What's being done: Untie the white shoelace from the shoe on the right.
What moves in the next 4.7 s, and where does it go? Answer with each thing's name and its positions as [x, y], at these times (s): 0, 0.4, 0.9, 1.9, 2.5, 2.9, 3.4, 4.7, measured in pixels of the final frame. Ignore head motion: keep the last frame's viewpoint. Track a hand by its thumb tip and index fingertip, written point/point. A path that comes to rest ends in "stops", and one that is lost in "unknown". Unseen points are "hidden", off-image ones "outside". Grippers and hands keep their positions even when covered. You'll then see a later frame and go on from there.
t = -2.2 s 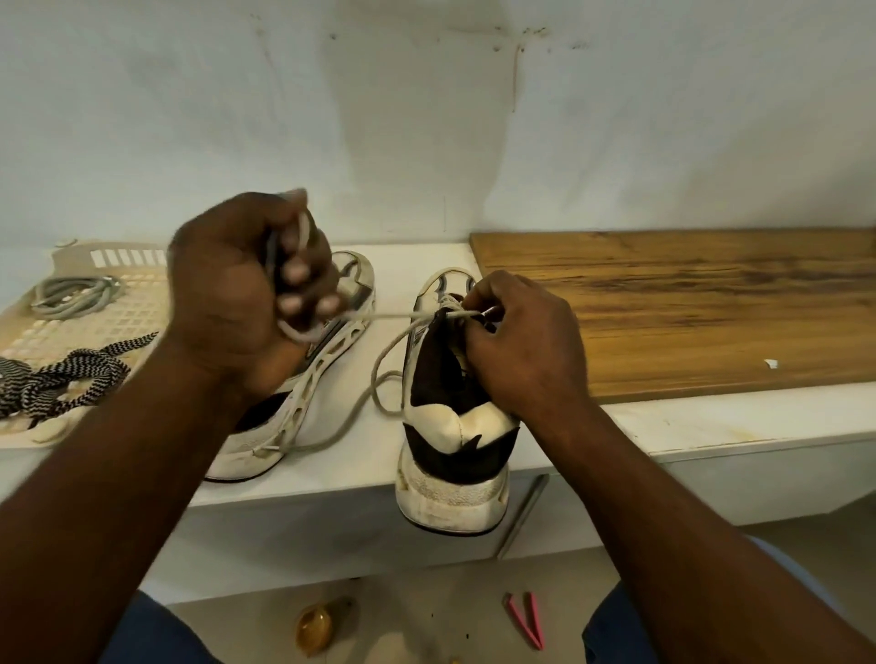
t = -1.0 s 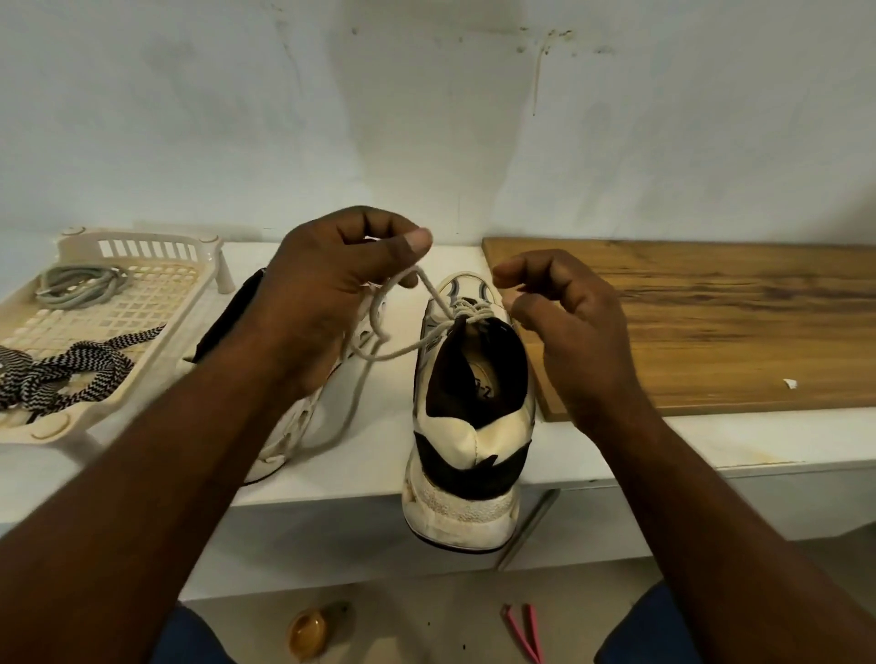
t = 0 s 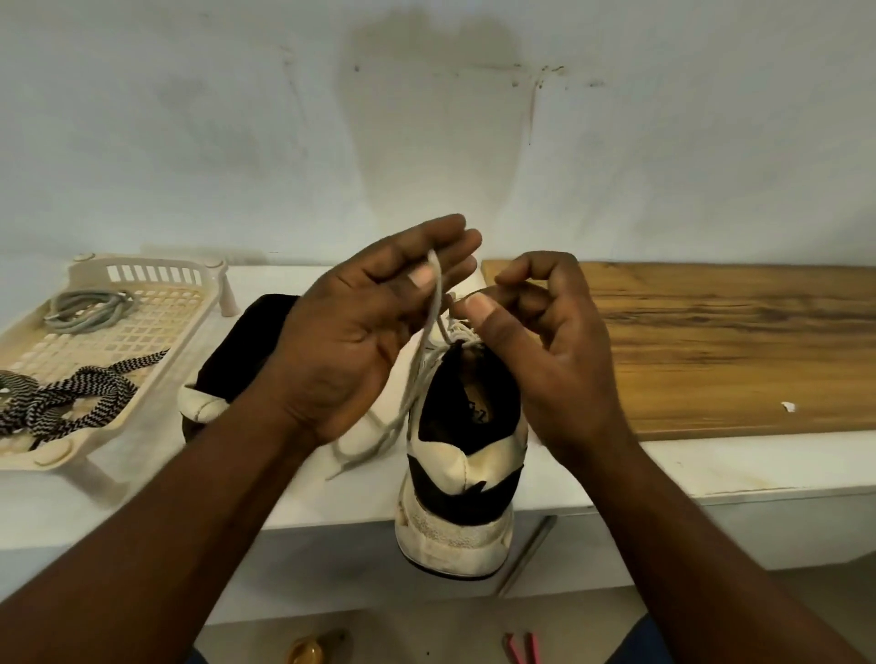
white shoelace: [431, 335] [458, 317] [477, 322] [460, 323] [468, 349] [481, 350] stops
left hand: [425, 276]/[453, 235] [397, 315]/[417, 309] [470, 303]/[483, 275] [465, 310]/[469, 312] [484, 338]/[482, 337] [500, 341]/[496, 343] [502, 347]/[501, 353] [499, 351]/[488, 345]
right hand: [469, 301]/[497, 278] [538, 274]/[525, 268] [497, 305]/[487, 296] [494, 316]/[499, 303] [518, 343]/[513, 358] [520, 344]/[513, 356] [521, 344]/[512, 355] [522, 349]/[506, 359]

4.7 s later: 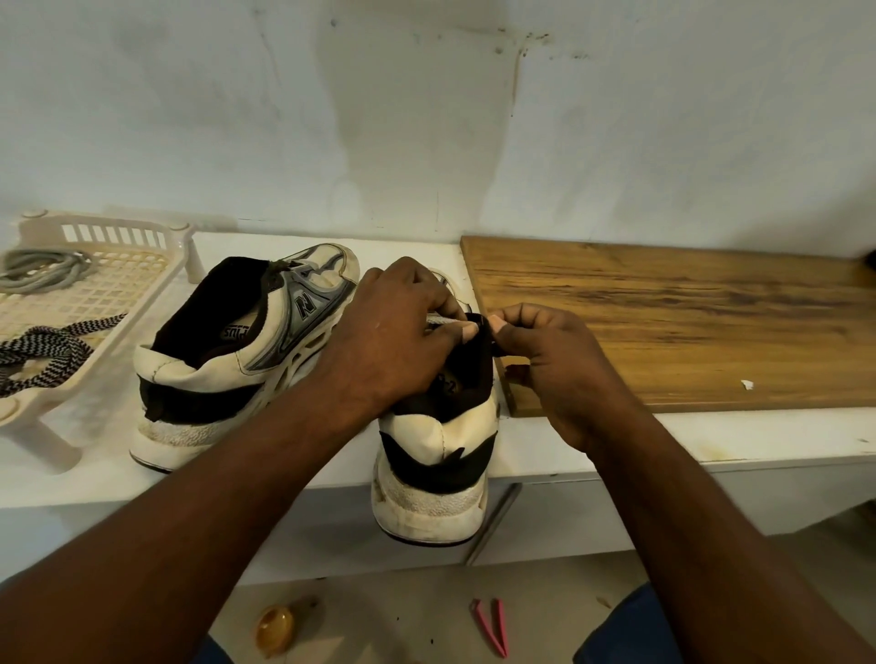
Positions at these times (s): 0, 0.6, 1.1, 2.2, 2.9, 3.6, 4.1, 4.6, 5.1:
white shoelace: [449, 322] [458, 318] [459, 314] [466, 322] [446, 316] [436, 308] [444, 322] [459, 180] hidden
left hand: [471, 321]/[461, 315] [461, 327]/[453, 312] [457, 320]/[449, 283] [447, 320]/[425, 272] [457, 313]/[417, 309] [399, 290]/[397, 314] [388, 264]/[417, 267] unknown
right hand: [494, 320]/[478, 330] [492, 319]/[481, 330] [514, 325]/[508, 334] [546, 361]/[553, 361] [498, 308]/[488, 326] [477, 309]/[474, 330] [542, 275]/[501, 283] unknown

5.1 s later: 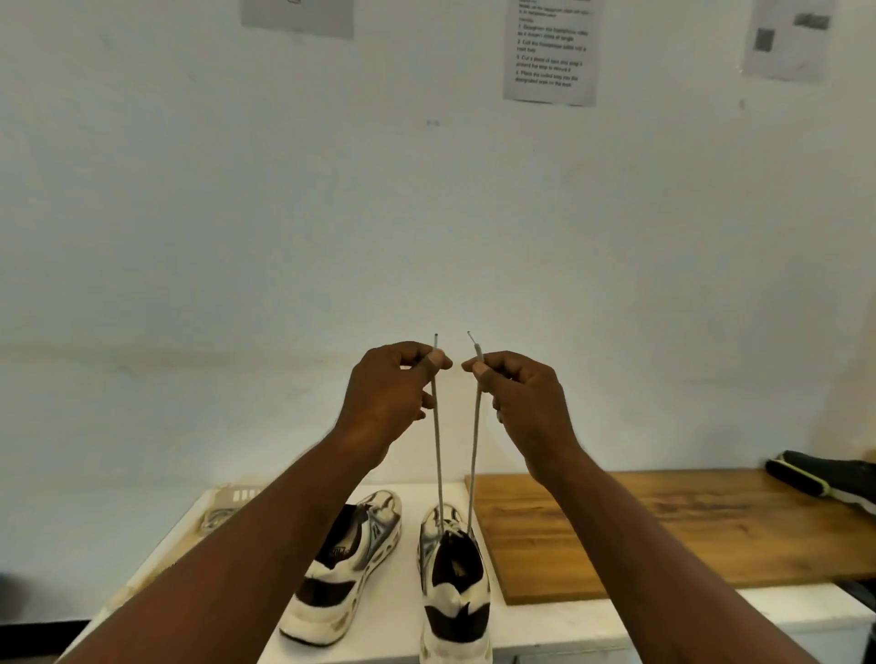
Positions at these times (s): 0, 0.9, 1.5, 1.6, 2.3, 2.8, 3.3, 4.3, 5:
white shoelace: [456, 452] [446, 430] [449, 503] [458, 520] [468, 528] [458, 497] [452, 550] [456, 527] [452, 530]
left hand: [436, 349]/[447, 360] [442, 329]/[435, 331] [464, 446]/[453, 458] [472, 469]/[458, 479] [468, 498]/[464, 501] [413, 472]/[416, 481] [443, 527]/[423, 539] [436, 532]/[444, 527] [425, 527]/[437, 532]
right hand: [483, 364]/[467, 361] [448, 340]/[441, 340] [460, 447]/[467, 430] [467, 469]/[467, 455] [479, 506]/[475, 494] [526, 474]/[519, 471] [477, 566]/[493, 579] [467, 536]/[470, 528] [483, 531]/[489, 540]

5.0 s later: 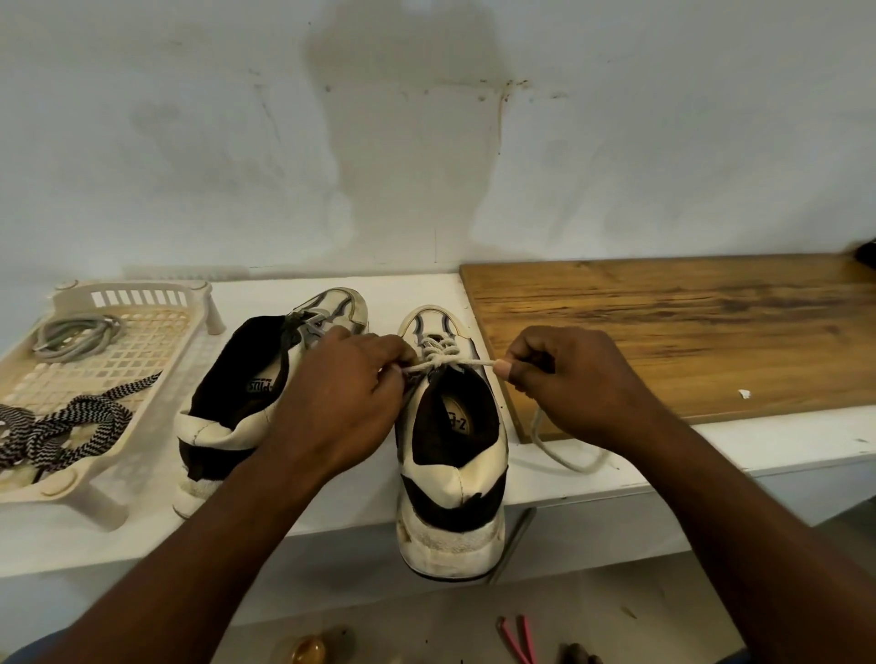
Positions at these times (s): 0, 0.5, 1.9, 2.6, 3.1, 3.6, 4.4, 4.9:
white shoelace: [445, 359] [447, 354] [453, 351] [462, 348] [466, 328] [460, 330] [456, 333] [448, 331]
left hand: [398, 358]/[419, 361] [418, 357]/[414, 366] [420, 303]/[433, 294] [436, 314]/[436, 290] [455, 310]/[455, 307] [449, 305]/[450, 303] [447, 315]/[442, 314] [440, 299]/[437, 320]
right hand: [496, 360]/[507, 373] [478, 347]/[494, 372] [501, 282]/[480, 290] [486, 316]/[471, 293] [477, 304]/[466, 299] [462, 318]/[477, 300] [463, 322]/[471, 304] [463, 313]/[466, 310]

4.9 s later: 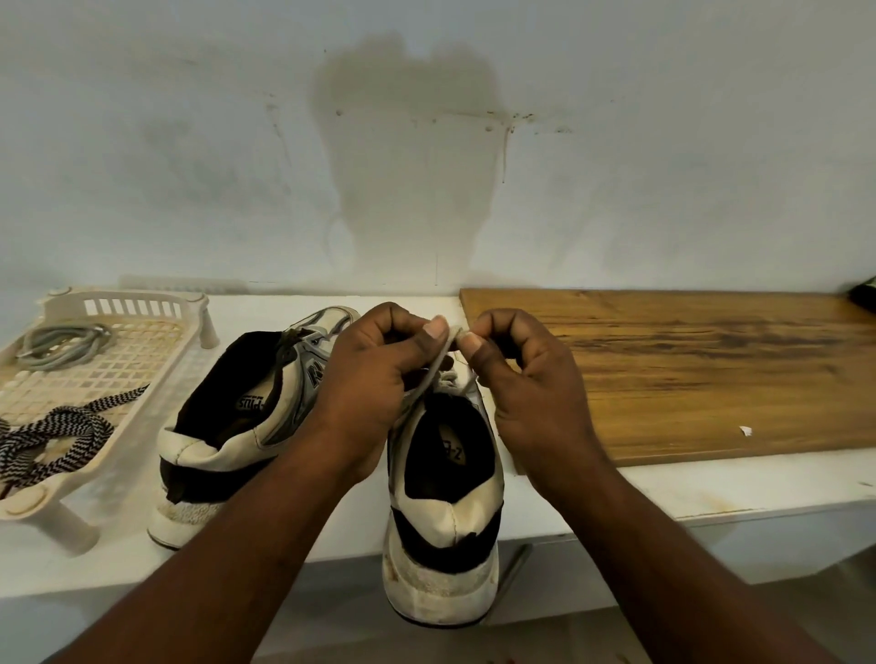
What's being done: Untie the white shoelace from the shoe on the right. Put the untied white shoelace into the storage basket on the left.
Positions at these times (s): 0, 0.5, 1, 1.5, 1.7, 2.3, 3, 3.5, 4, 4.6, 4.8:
white and black sneaker: [445, 487] [445, 487] [445, 487] [445, 487] [445, 487] [445, 487] [445, 486] [441, 453] [439, 438] [450, 431] [450, 431]
white and black sneaker: [244, 424] [244, 424] [244, 424] [244, 424] [244, 424] [244, 424] [244, 424] [244, 424] [268, 452] [299, 479] [272, 493]
white shoelace: [449, 356] [447, 379] [449, 386] [438, 414] [442, 412] [442, 412] [439, 400] [443, 370] stops
left hand: [443, 324]/[439, 344] [398, 335]/[388, 343] [415, 348]/[426, 354] [430, 404]/[427, 410] [434, 416]/[426, 417] [437, 441]/[445, 451] [430, 446]/[424, 431] [415, 401]/[397, 403] [307, 460]/[323, 429] [343, 491]/[343, 420] [264, 487]/[282, 431]
right hand: [465, 338]/[469, 336] [517, 377]/[505, 382] [503, 399]/[516, 382] [446, 435]/[450, 427] [464, 437]/[458, 430] [453, 437]/[453, 440] [441, 456]/[451, 449] [415, 485]/[429, 435] [412, 452]/[403, 412] [325, 462]/[342, 443] [273, 461]/[275, 442]

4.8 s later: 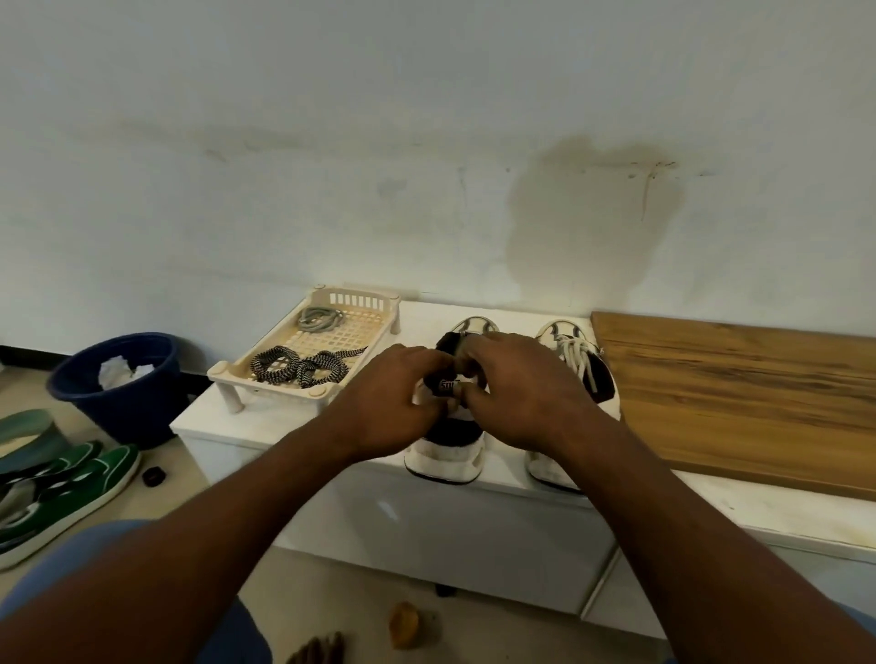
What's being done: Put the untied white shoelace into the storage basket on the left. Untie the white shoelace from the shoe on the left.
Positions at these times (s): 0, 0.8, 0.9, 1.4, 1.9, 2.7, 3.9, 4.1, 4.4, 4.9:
white and black sneaker: [452, 404] [446, 402] [446, 402] [450, 401] [450, 401] [450, 401] [436, 418] stops
grey-white shoelace: [319, 319] [364, 313] [372, 311] [407, 306] [473, 325] [488, 308] [517, 385] [516, 367] stops
left hand: [448, 399]/[458, 372] [321, 338]/[333, 336] [320, 337]/[330, 332] [405, 297]/[404, 284] [468, 301]/[476, 291] [477, 279]/[482, 263] [450, 351]/[471, 350] [463, 329]/[475, 326] [481, 301]/[506, 280] [526, 370]/[531, 366]
right hand: [456, 383]/[457, 373] [394, 354]/[398, 349] [394, 355]/[397, 346] [438, 310]/[448, 271] [481, 310]/[494, 307] [538, 324]/[531, 317] [541, 373]/[529, 367] [536, 328]/[535, 339] [526, 308]/[522, 321] [543, 278]/[531, 285]

